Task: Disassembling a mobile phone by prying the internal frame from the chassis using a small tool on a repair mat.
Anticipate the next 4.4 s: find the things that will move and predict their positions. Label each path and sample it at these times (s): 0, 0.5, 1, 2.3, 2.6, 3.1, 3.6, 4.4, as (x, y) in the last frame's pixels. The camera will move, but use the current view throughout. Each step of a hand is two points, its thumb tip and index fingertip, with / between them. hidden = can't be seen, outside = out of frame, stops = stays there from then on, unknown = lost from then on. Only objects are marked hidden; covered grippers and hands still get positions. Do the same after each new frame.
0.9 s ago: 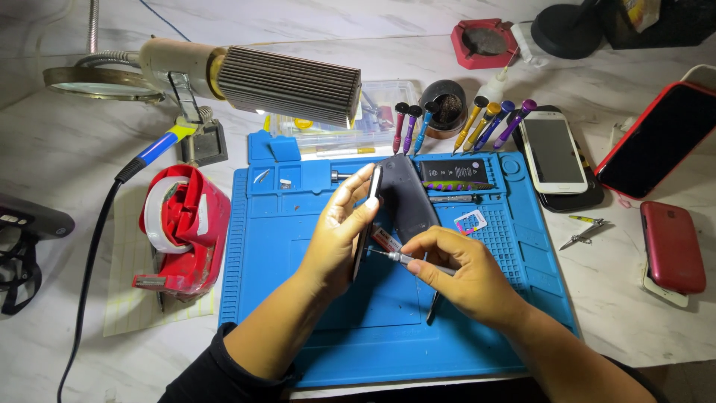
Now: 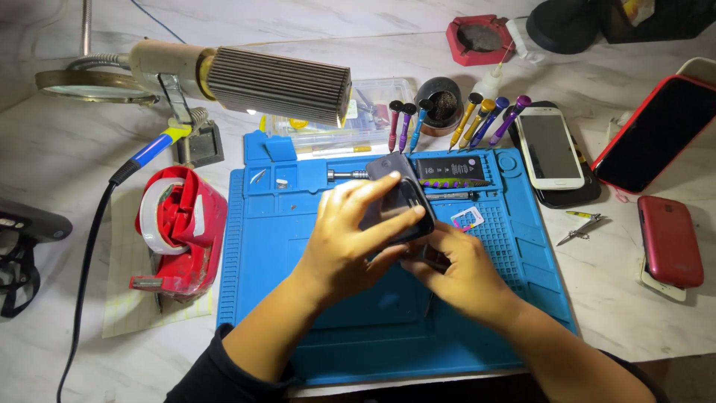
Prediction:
opened black phone with white label: (398, 201) (363, 227) (366, 251) (365, 258) stops
silver-grey precision screwdriver: (431, 263) (434, 245) (422, 252) (353, 280) (355, 277) (362, 270) (357, 278) (370, 267)
left hand: (409, 242)/(417, 211) (358, 205)/(342, 159) (352, 225)/(361, 218) (354, 276)/(369, 242) (354, 274)/(371, 245) (355, 266)/(369, 247) stops
right hand: (406, 257)/(405, 248) (426, 255)/(425, 240) (404, 271)/(420, 231) (360, 289)/(353, 274) (365, 285)/(361, 271) (362, 280)/(368, 266) (353, 297)/(363, 275) (369, 283)/(376, 256)

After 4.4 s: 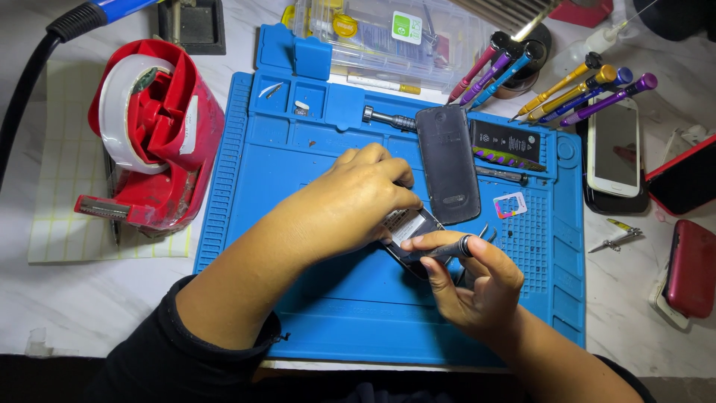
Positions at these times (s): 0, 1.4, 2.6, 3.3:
left hand: (387, 232)/(411, 216) (386, 234)/(412, 214) (387, 233)/(414, 213) (377, 247)/(417, 210)
right hand: (427, 266)/(473, 246) (420, 266)/(467, 259) (420, 267)/(476, 261) (418, 263)/(470, 252)

